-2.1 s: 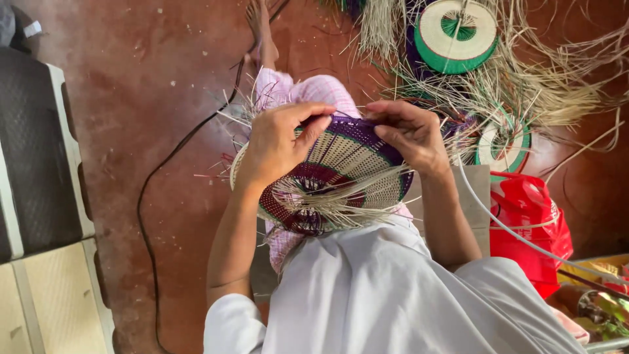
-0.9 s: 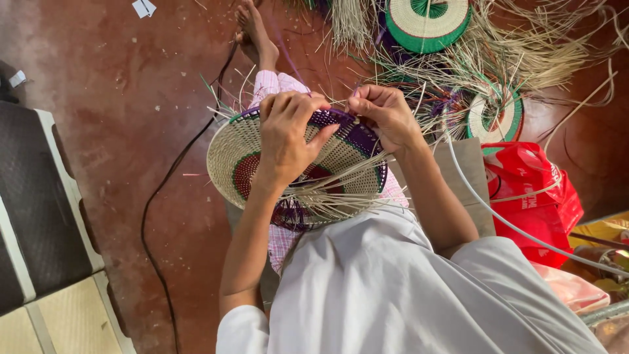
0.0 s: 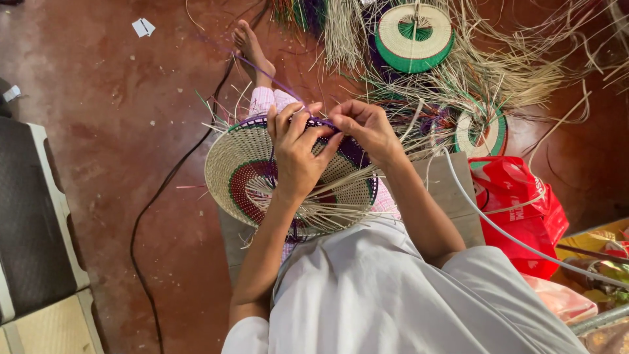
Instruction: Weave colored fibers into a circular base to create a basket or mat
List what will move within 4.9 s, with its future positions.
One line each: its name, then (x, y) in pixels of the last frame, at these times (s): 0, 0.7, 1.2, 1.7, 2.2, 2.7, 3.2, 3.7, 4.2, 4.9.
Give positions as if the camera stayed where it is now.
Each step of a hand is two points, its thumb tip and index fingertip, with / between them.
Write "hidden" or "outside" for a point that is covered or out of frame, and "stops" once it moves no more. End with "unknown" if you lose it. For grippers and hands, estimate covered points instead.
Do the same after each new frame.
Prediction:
round woven basket with purple rim: (292, 177) (292, 175) (291, 176) (289, 177) (284, 175) (285, 172) (283, 175) (283, 180) (279, 182) (275, 188)
long purple fiber strand: (280, 86) (264, 168) (245, 160) (240, 179) (251, 148) (251, 181) (236, 142) (259, 121) (244, 120) (244, 127)
left hand: (343, 134)/(329, 135) (344, 137)/(334, 135) (347, 138)/(338, 139) (344, 144)/(339, 145) (337, 136)/(327, 137) (328, 145)/(321, 137) (319, 128)/(306, 122) (316, 135)/(308, 135) (316, 134)/(306, 136) (309, 142)/(299, 144)
right hand: (335, 115)/(336, 118) (345, 108)/(348, 95) (338, 124)/(343, 92) (338, 136)/(344, 136) (336, 154)/(334, 149) (327, 160)/(341, 167) (367, 172)/(368, 161) (329, 121)/(328, 124) (319, 138)/(315, 127) (339, 82)/(348, 81)

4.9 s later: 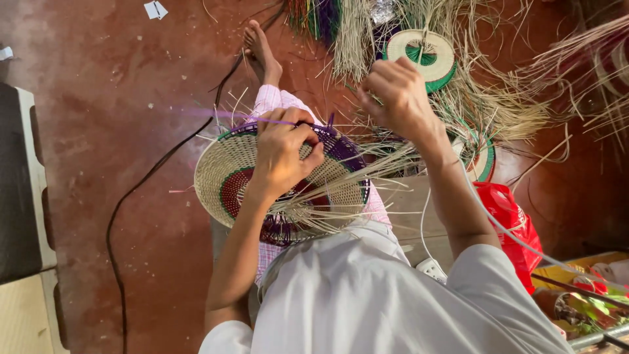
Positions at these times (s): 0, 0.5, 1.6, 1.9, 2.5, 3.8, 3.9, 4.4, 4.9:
long purple fiber strand: (260, 119) (236, 148) (231, 141) (232, 140) (232, 142) (235, 115) (233, 112) (226, 117) (216, 108)
left hand: (323, 142)/(312, 143) (321, 145)/(311, 147) (323, 148)/(315, 149) (324, 147)/(315, 151) (325, 150)/(314, 154) (314, 136)/(309, 138) (314, 137)/(309, 137) (304, 132)/(296, 138) (304, 128)/(298, 136)
right hand: (358, 89)/(366, 90) (478, 76)/(459, 26) (410, 118)/(380, 69) (370, 136)/(363, 132) (352, 148)/(351, 152) (326, 139)/(313, 125) (326, 138)/(316, 131) (328, 102)/(328, 102) (490, 186)/(482, 37)

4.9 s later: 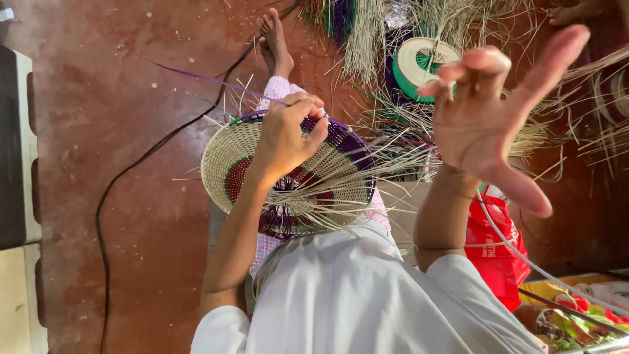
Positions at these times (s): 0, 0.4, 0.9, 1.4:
long purple fiber strand: (241, 88) (252, 92) (255, 93) (251, 89)
left hand: (326, 118)/(319, 125) (333, 133)/(328, 130) (333, 132)/(323, 134) (333, 119)/(328, 113)
right hand: (514, 189)/(522, 42) (329, 130)/(319, 120) (407, 19)/(411, 27) (332, 119)/(323, 105)

